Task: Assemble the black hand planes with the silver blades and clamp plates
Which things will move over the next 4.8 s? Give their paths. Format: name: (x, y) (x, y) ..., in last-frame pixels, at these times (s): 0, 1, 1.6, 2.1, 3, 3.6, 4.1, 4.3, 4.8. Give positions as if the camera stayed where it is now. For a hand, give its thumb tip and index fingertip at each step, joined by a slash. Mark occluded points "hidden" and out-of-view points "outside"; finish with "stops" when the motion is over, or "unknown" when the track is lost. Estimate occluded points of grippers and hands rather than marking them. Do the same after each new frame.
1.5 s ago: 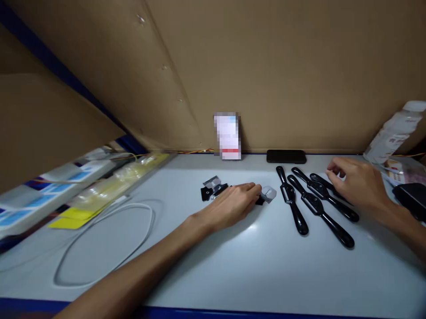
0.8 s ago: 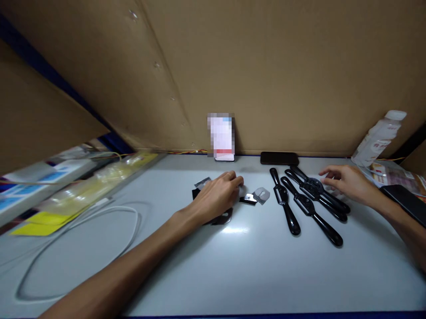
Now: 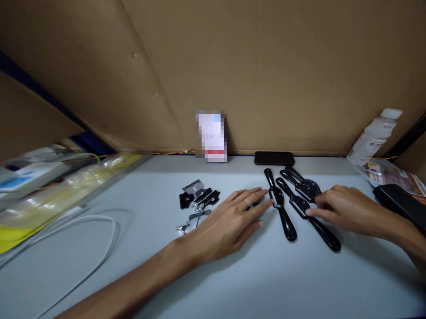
black hand plane body: (276, 197) (287, 203) (286, 203) (286, 203) (287, 203) (281, 209) (270, 227) (268, 229) (266, 232)
black hand plane body: (301, 206) (302, 194) stops
silver slotted blade: (256, 198) (256, 198) (256, 198) (256, 198) (250, 207) (251, 206) (267, 215) (268, 217) (266, 221)
left hand: (260, 219)/(272, 204) (248, 206)/(253, 187) (239, 197)/(254, 183) (241, 191)/(240, 196) (246, 215)/(253, 205) (252, 209)/(252, 212) (263, 211)/(267, 211) (262, 214)/(270, 215) (261, 211)/(273, 215)
right hand: (311, 209)/(328, 216) (295, 217)/(303, 217) (296, 214)/(301, 216) (296, 214)/(301, 217) (295, 215)/(300, 217) (290, 220)/(295, 221) (280, 235)/(286, 240) (278, 238)/(284, 243) (283, 236)/(288, 239)

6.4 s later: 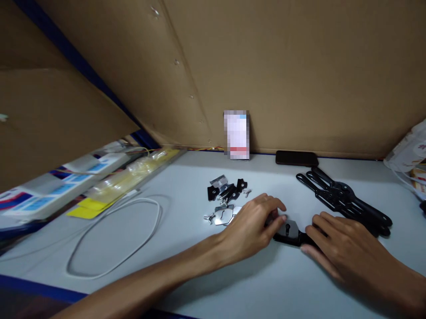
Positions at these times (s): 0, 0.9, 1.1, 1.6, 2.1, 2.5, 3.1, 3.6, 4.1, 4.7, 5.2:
black clamp plate: (242, 185) (237, 181) (238, 177) (289, 231) (296, 234) stops
silver thumb screw: (247, 192) (247, 192) (247, 192) (247, 192) (247, 192) (247, 192) (288, 225) (290, 225) hidden hidden hidden
left hand: (281, 213)/(285, 213) (239, 185)/(242, 183) (244, 174)/(243, 178) (288, 224)/(288, 232) (245, 182)/(251, 184) (243, 188)/(240, 195) (283, 222)/(273, 237) (284, 224)/(274, 238) (286, 226)/(278, 234) (287, 226)/(284, 224) (296, 249)/(293, 230)
right hand: (304, 243)/(310, 241) (313, 235)/(310, 244) (313, 235)/(310, 243) (310, 233)/(312, 245) (323, 232)/(312, 243) (327, 233)/(316, 246) (320, 232)/(313, 244) (319, 235)/(313, 247) (311, 232)/(301, 233) (295, 223)/(294, 230) (301, 228)/(299, 238)

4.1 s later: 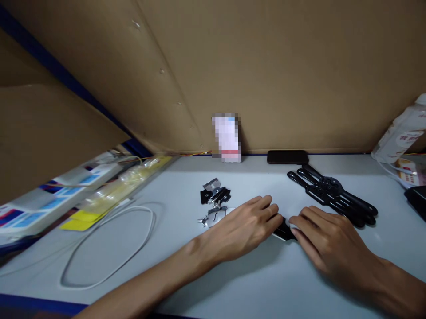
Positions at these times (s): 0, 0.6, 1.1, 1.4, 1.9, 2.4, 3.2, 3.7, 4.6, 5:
black hand plane body: (283, 231) (285, 231) (283, 234) (288, 241) (290, 244) (288, 242) (295, 244) (293, 244) stops
left hand: (276, 222)/(269, 231) (277, 223)/(275, 221) (287, 244)/(283, 226) (286, 250)/(283, 238) (288, 255)/(292, 235) (284, 255)/(293, 234) (285, 252)/(292, 236) (284, 250)/(291, 236) stops
right hand: (299, 227)/(290, 228) (285, 219)/(284, 226) (290, 223)/(290, 233) (289, 230)/(288, 236) (296, 229)/(299, 242) (298, 234)/(281, 236) (290, 238)/(290, 237) (292, 224)/(295, 240) (291, 230)/(290, 239) (291, 231)/(291, 242)

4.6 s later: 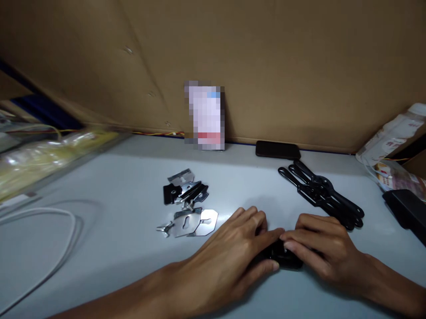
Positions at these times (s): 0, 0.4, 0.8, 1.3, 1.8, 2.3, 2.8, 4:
black hand plane body: (285, 255) (284, 255) (284, 249) stops
left hand: (272, 261)/(283, 243) (272, 259)/(284, 244) (272, 256)/(283, 238) (273, 255)/(282, 238) (274, 255)/(280, 242) (272, 253)/(283, 235) (271, 252)/(282, 234) (268, 253)/(279, 240)
right hand: (289, 242)/(284, 249) (289, 245)/(285, 253) (291, 233)/(299, 252) (290, 243)/(295, 258) (293, 232)/(289, 242) (292, 228)/(300, 248) stops

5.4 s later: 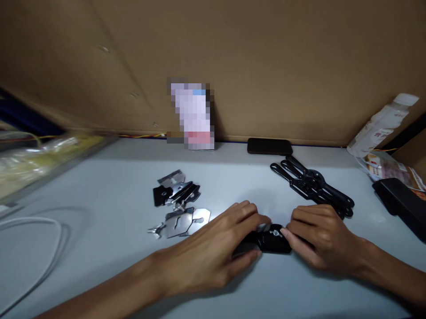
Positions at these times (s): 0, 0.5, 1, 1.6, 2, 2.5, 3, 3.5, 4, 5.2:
black hand plane body: (274, 240) (275, 240) (275, 240) (275, 240) (274, 239) (275, 243) (272, 250) (276, 233) (294, 200) (294, 200)
black hand plane body: (314, 178) (314, 178) (314, 178) (314, 178) (314, 178) (314, 178) (314, 178) (314, 178) (320, 178) (282, 249)
black clamp plate: (274, 237) (274, 237) (274, 237) (274, 237) (274, 237) (274, 237) (275, 234) (276, 231) (292, 215) (292, 215)
silver thumb screw: (275, 232) (275, 233) (275, 232) (275, 232) (275, 231) (276, 234) (282, 225) (288, 218) (293, 211) (293, 211)
left hand: (254, 246)/(272, 231) (261, 248)/(270, 234) (260, 246)/(260, 240) (261, 245)/(273, 226) (262, 246)/(272, 229) (267, 250)/(273, 235) (270, 262)/(269, 256) (262, 236)/(270, 228) (258, 233)/(268, 233) (179, 175)/(184, 165)
right hand: (284, 230)/(291, 242) (287, 229)/(287, 239) (286, 232)/(278, 233) (292, 229)/(278, 230) (288, 230)/(279, 233) (279, 233)/(286, 244) (282, 239)/(287, 253) (284, 223)/(289, 238) (315, 175)/(318, 175) (282, 246)/(273, 246)

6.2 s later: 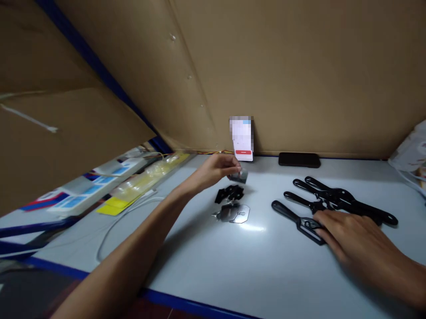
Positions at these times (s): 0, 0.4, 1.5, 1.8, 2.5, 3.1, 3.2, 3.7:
black hand plane body: (311, 229) (301, 235) (293, 242) (293, 241) (294, 237) stops
silver slotted blade: (238, 175) (298, 224) (295, 234) stops
black clamp plate: (237, 192) (237, 192) (237, 192) (237, 192) (237, 192) (233, 193) (235, 194) (259, 193)
left hand: (244, 171)/(240, 175) (294, 217)/(292, 224) (292, 225)/(290, 233) (290, 222)/(291, 229) (315, 305)/(317, 300) (313, 309)/(317, 303) unknown
right hand: (319, 229)/(316, 230) (311, 218)/(298, 220) (326, 243)/(316, 243) (322, 244)/(314, 243) (319, 205)/(323, 208) (229, 202)/(225, 204) (233, 192)/(226, 196) (253, 205)/(254, 192)

